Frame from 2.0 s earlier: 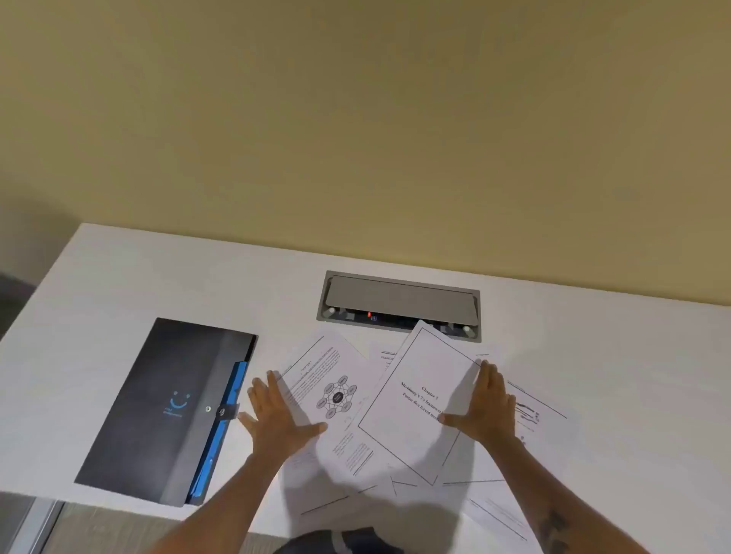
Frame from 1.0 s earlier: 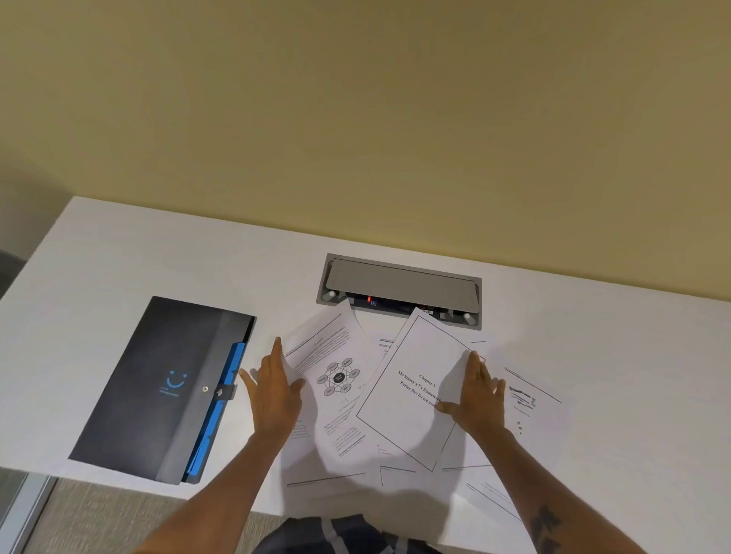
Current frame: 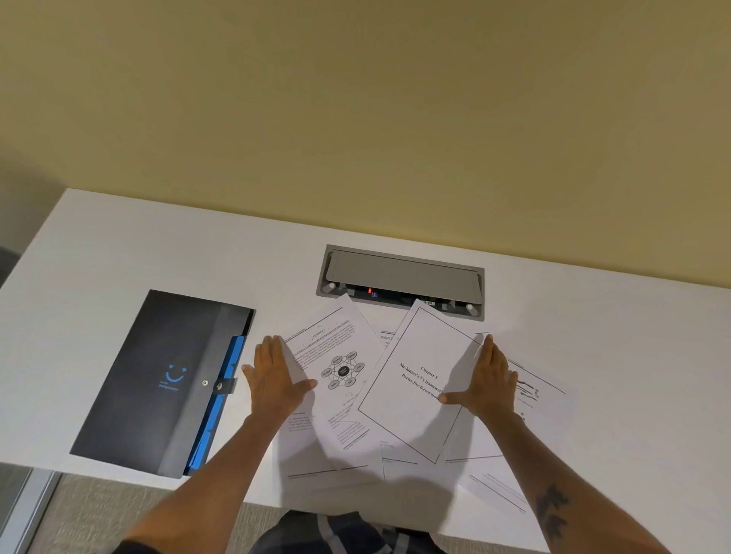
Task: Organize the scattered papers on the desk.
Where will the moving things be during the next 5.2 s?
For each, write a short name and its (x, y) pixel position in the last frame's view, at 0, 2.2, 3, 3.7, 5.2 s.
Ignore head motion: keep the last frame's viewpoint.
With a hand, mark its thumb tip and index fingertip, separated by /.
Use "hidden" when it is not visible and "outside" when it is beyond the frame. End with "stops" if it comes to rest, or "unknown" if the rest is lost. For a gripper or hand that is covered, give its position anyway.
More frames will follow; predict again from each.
paper stack with chapter title page: (419, 380) (412, 386) (411, 386) (407, 389) (332, 436)
sheet with circle diagram: (343, 378) (347, 379) (354, 368) (353, 370) hidden
sheet with printed table: hidden (485, 386) (489, 390) (490, 394) (460, 412)
left hand: (318, 383)/(279, 340) (281, 358)/(271, 331) (314, 348)/(303, 329) (317, 355)/(318, 345) (286, 413)/(282, 407)
right hand: (435, 402)/(492, 339) (440, 402)/(471, 348) (440, 402)/(471, 351) (449, 395)/(474, 361) (453, 443)/(523, 430)

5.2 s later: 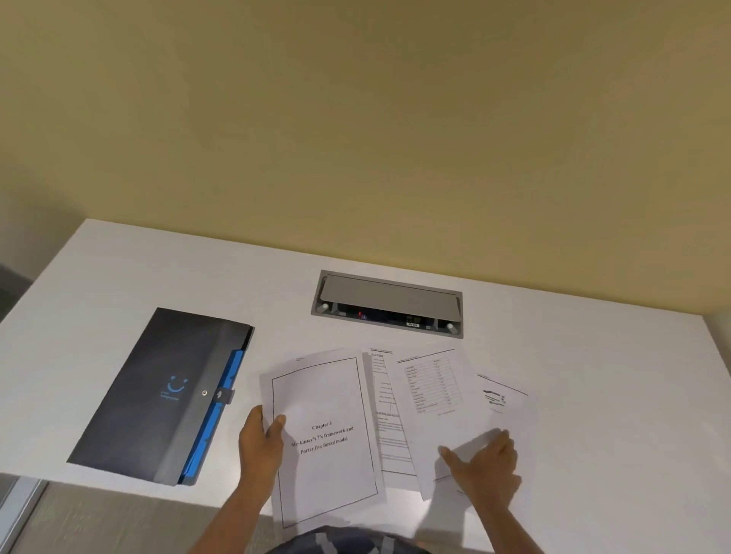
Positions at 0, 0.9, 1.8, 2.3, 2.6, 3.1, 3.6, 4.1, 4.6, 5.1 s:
paper stack with chapter title page: (324, 440) (347, 432) (353, 419) (381, 430) (385, 445) (370, 447) (368, 449) (385, 433) (411, 442) (354, 449)
sheet with starburst illustration: (503, 428) (503, 428) (503, 428) (503, 428) (503, 428) (488, 443) (489, 441) (521, 437) (479, 432) hidden
sheet with printed lists and text: (388, 417) (388, 417) (388, 417) (388, 417) (388, 417) (388, 417) (388, 417) (388, 417) (398, 415) (408, 414)
left hand: (282, 417)/(278, 412) (304, 420)/(293, 414) (306, 399)/(303, 400) (330, 404)/(330, 403) (340, 409)/(339, 406) (320, 428)/(320, 430) (317, 444)/(319, 441) (347, 421)/(331, 414) (364, 417)/(366, 411) (303, 447)/(297, 446)
right hand: (438, 449)/(501, 436) (439, 449)/(486, 414) (469, 441)/(470, 437) (448, 455)/(442, 443) (441, 469)/(434, 455) (485, 424)/(510, 391) (495, 453)/(531, 400) (555, 436)/(556, 434) (482, 421)/(472, 420) (427, 416)/(427, 406)

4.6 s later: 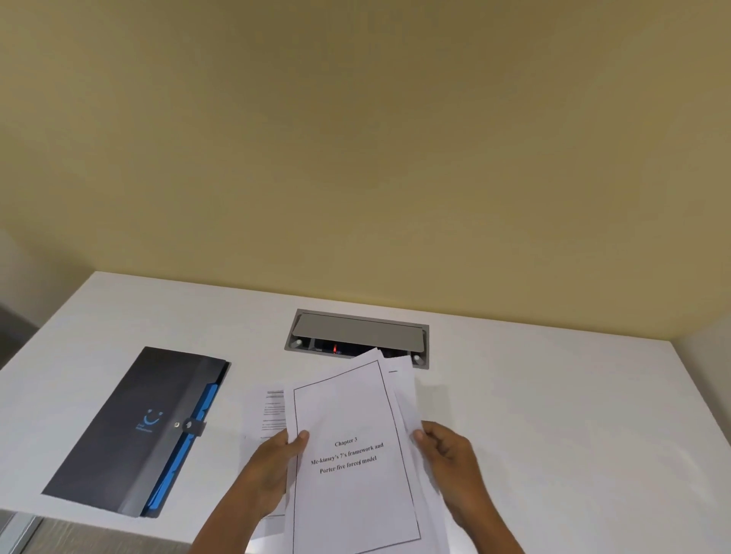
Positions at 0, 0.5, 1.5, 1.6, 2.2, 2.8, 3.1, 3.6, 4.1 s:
paper stack with chapter title page: (352, 459) (306, 473) (246, 499) (250, 493) (277, 462) (277, 484) (258, 486) (202, 495) (185, 497)
sheet with printed paragraphs: (266, 445) (266, 445) (266, 445) (266, 445) hidden hidden hidden (229, 459) (215, 437)
left hand: (310, 436)/(314, 431) (255, 469)/(252, 469) (191, 528)/(195, 527) (193, 524)/(197, 519) (225, 463)/(232, 456) (229, 481)/(218, 485) (214, 489)/(213, 485) (147, 521)/(153, 510) (127, 514)/(133, 505)
right hand: (417, 436)/(406, 435) (375, 437)/(377, 428) (379, 458)/(400, 418) (382, 456)/(401, 432) (419, 437)/(414, 445) (330, 448)/(312, 447) (298, 453)/(284, 457) (294, 443)/(320, 397) (289, 446)/(318, 376)

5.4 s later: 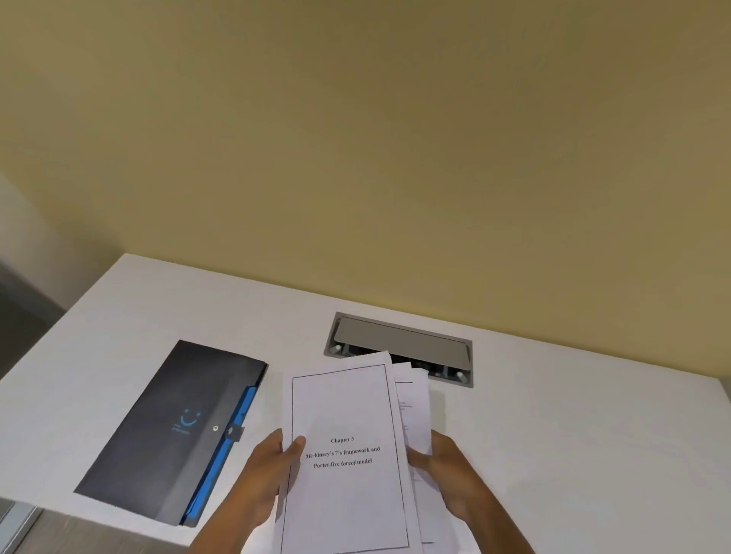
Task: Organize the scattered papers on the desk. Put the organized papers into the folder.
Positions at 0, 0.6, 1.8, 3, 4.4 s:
black folder with blue smiley: (174, 430) (174, 430) (174, 430) (175, 425) (319, 431)
paper stack with chapter title page: (347, 457) (407, 453) (417, 450) (416, 487) (464, 432)
left hand: (301, 439)/(304, 443) (361, 431)/(364, 424) (369, 447)/(370, 427) (215, 473)/(193, 443) (295, 437)/(299, 408)
right hand: (397, 448)/(395, 433) (446, 451)/(446, 433) (443, 471)/(452, 454) (441, 499)/(442, 493) (500, 445)/(508, 431)

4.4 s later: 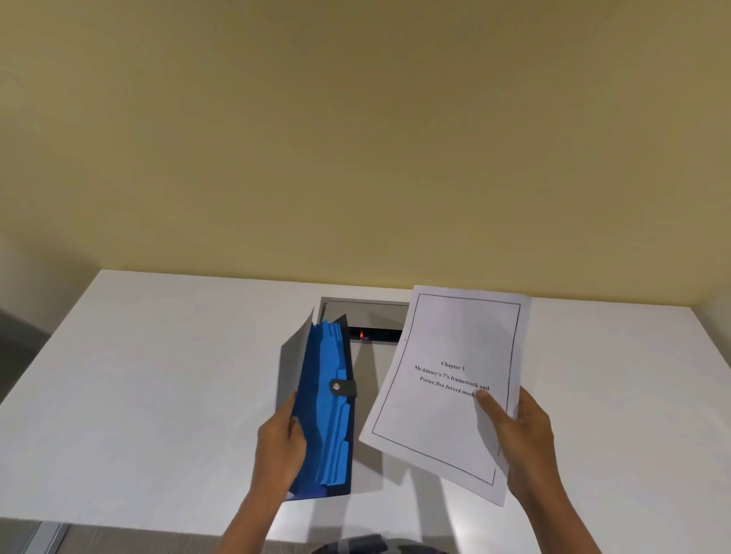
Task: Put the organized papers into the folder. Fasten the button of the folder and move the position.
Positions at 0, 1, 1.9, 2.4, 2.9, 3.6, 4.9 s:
black folder with blue smiley: (316, 409) (389, 395) (403, 389) (412, 399) (405, 427) (397, 424) (390, 418)
paper stack with chapter title page: (449, 386) (410, 393) (383, 403) (392, 405) hidden hidden hidden
left hand: (292, 416)/(293, 390) (376, 405)/(371, 383) (369, 408)/(370, 383) (382, 408)/(385, 387) (427, 445)/(423, 427) (395, 481)/(370, 433) (396, 470)/(364, 421)
right hand: (482, 392)/(489, 378) (425, 381)/(425, 369) (378, 392)/(385, 369) (389, 389)/(400, 382) (448, 425)/(448, 415) (438, 430)/(433, 430) (422, 424)/(427, 421)

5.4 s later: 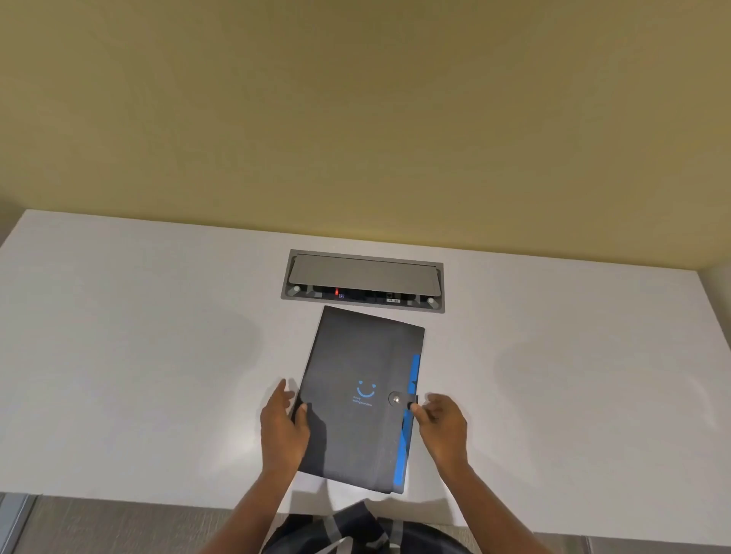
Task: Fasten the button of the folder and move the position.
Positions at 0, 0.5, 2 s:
black folder with blue smiley: (358, 396) (347, 395) (222, 286)
left hand: (305, 406)/(282, 383) (288, 395)/(287, 388) (171, 281)/(169, 279)
right hand: (413, 405)/(424, 400) (406, 415)/(399, 407) (259, 305)/(278, 293)

